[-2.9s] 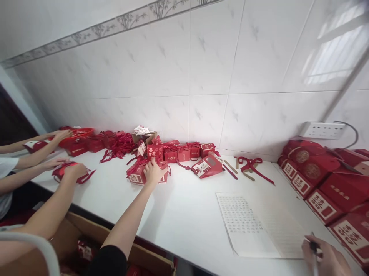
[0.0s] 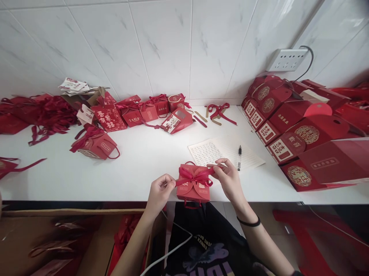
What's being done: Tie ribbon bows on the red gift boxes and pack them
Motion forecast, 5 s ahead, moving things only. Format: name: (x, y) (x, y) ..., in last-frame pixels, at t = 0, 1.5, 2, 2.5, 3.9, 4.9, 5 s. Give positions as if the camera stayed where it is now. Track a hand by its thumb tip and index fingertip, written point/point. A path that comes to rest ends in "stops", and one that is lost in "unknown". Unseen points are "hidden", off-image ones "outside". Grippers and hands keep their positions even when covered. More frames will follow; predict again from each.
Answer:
left hand: (174, 181)/(169, 190) (176, 171)/(178, 167) (180, 173)/(178, 172) (183, 173)/(181, 171) (179, 173)/(176, 178) (191, 196)/(189, 203) (190, 195)/(189, 203)
right hand: (213, 165)/(217, 164) (204, 178)/(208, 181) (203, 180)/(206, 177) (206, 177)/(204, 173) (208, 178)/(205, 174) (179, 180)/(181, 185) (178, 180)/(179, 184)

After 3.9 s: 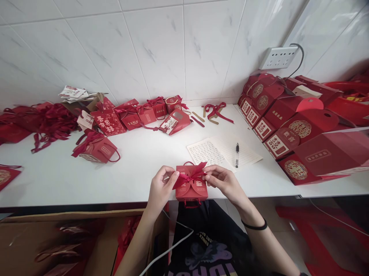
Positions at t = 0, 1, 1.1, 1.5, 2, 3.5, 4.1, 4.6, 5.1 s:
left hand: (177, 172)/(175, 177) (190, 194)/(188, 200) (189, 193)/(188, 200) (188, 192)/(187, 198) (179, 184)/(177, 191) (187, 179)/(189, 181) (188, 180)/(189, 180) stops
right hand: (205, 175)/(202, 172) (178, 179)/(180, 184) (177, 179)/(178, 182) (178, 179)/(175, 176) (183, 163)/(184, 166) (187, 154)/(188, 159) (196, 160)/(197, 157) (202, 154)/(202, 153) (199, 175)/(201, 176)

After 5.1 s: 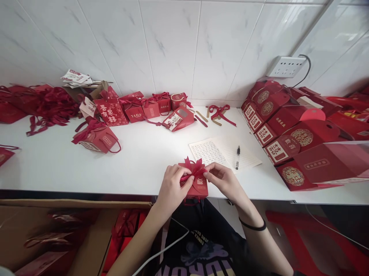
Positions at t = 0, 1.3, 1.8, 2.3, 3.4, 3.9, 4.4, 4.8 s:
left hand: (190, 176)/(192, 175) (190, 176)/(195, 168) (188, 176)/(195, 168) (188, 176)/(194, 168) (188, 176)/(195, 166) (178, 174)/(174, 179) (178, 174)/(173, 184) (178, 176)/(175, 185)
right hand: (203, 172)/(204, 174) (207, 176)/(207, 182) (206, 172)/(206, 181) (206, 170)/(205, 172) (205, 179)/(211, 183) (209, 170)/(214, 190) (203, 176)/(214, 188) (206, 175)/(212, 190)

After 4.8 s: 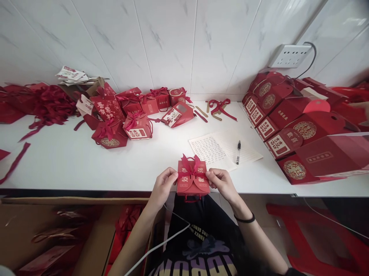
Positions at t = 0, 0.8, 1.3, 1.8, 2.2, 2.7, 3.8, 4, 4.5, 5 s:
small red gift box with ribbon bow: (193, 178) (192, 178) (193, 181) (195, 182) (194, 183) (194, 181) (193, 178) (188, 177) (179, 185) (184, 177)
left hand: (177, 172)/(175, 181) (178, 175)/(177, 175) (182, 176)/(174, 186) (180, 175)/(173, 189) (179, 177)/(170, 191) (179, 175)/(173, 189) (184, 180)/(177, 182) (176, 169)/(173, 171) (164, 168)/(166, 164) (177, 173)/(183, 167)
right hand: (206, 171)/(212, 185) (206, 171)/(214, 184) (204, 173)/(213, 182) (207, 171)/(214, 184) (208, 172)/(215, 185) (207, 171)/(213, 184) (205, 161)/(203, 158) (202, 169)/(199, 168) (194, 190)/(191, 189) (181, 197)/(186, 210)

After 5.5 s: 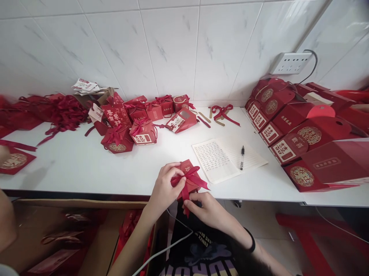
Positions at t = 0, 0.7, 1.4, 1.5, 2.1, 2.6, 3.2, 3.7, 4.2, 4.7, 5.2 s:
left hand: (182, 177)/(183, 177) (182, 175)/(183, 177) (183, 174)/(184, 175) (183, 174)/(184, 175) (185, 175)/(186, 177) (186, 175)/(187, 176) (175, 173)/(174, 172) (177, 170)/(176, 177) (176, 171)/(175, 178) stops
right hand: (184, 200)/(187, 215) (178, 204)/(178, 220) (202, 181)/(209, 191) (200, 183)/(209, 195) (206, 186)/(214, 196) (213, 190)/(221, 201) (199, 172)/(200, 170) (199, 168)/(205, 176) (201, 166)/(207, 175) stops

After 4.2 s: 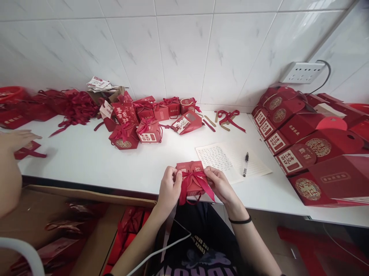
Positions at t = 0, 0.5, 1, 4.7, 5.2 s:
small red gift box with ribbon bow: (192, 179) (193, 180) (192, 180) hidden (97, 229)

